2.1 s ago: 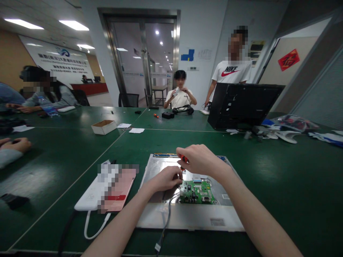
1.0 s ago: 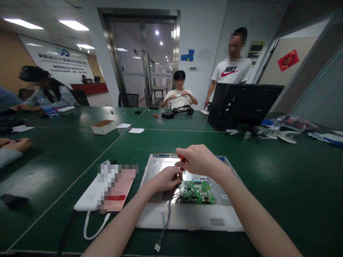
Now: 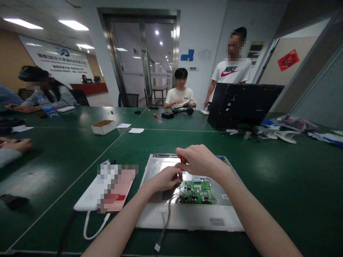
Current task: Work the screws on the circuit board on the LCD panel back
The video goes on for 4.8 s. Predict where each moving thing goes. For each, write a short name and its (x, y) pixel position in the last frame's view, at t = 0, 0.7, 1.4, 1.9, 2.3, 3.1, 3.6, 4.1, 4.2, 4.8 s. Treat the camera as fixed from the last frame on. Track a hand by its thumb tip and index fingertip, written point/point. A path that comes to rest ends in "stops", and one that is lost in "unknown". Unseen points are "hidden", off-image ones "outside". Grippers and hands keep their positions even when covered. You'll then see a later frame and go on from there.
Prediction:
orange and black screwdriver: (183, 162) (182, 163) (184, 160) (198, 147) (213, 163) (212, 166) (211, 166) (209, 167) (209, 167) (199, 165)
left hand: (178, 181)/(181, 183) (178, 181)/(181, 182) (178, 181)/(181, 182) (174, 170)/(177, 170) (179, 168)/(182, 166) (176, 182)/(178, 183) (180, 201)/(183, 203) stops
right hand: (179, 164)/(181, 159) (183, 162)/(181, 158) (181, 162)/(183, 157) (196, 148)/(200, 144) (210, 163)/(215, 162) (214, 167)/(216, 165) (212, 168)/(215, 166) (210, 169)/(213, 167) (210, 169)/(214, 166) (203, 149)/(201, 154)

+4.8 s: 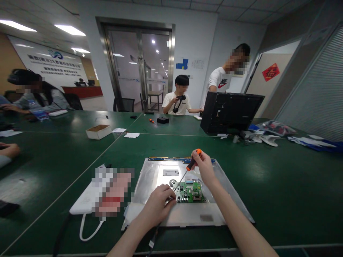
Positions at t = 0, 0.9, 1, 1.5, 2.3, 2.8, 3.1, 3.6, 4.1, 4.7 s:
orange and black screwdriver: (190, 166) (188, 176) (188, 176) (185, 178) (184, 179) (182, 177) stops
right hand: (193, 152)/(192, 157) (188, 160)/(187, 167) (188, 160)/(187, 167) (185, 167)/(185, 172) (181, 173)/(181, 165) (180, 177)/(178, 163) (177, 177)/(179, 165) (178, 179)/(178, 166) stops

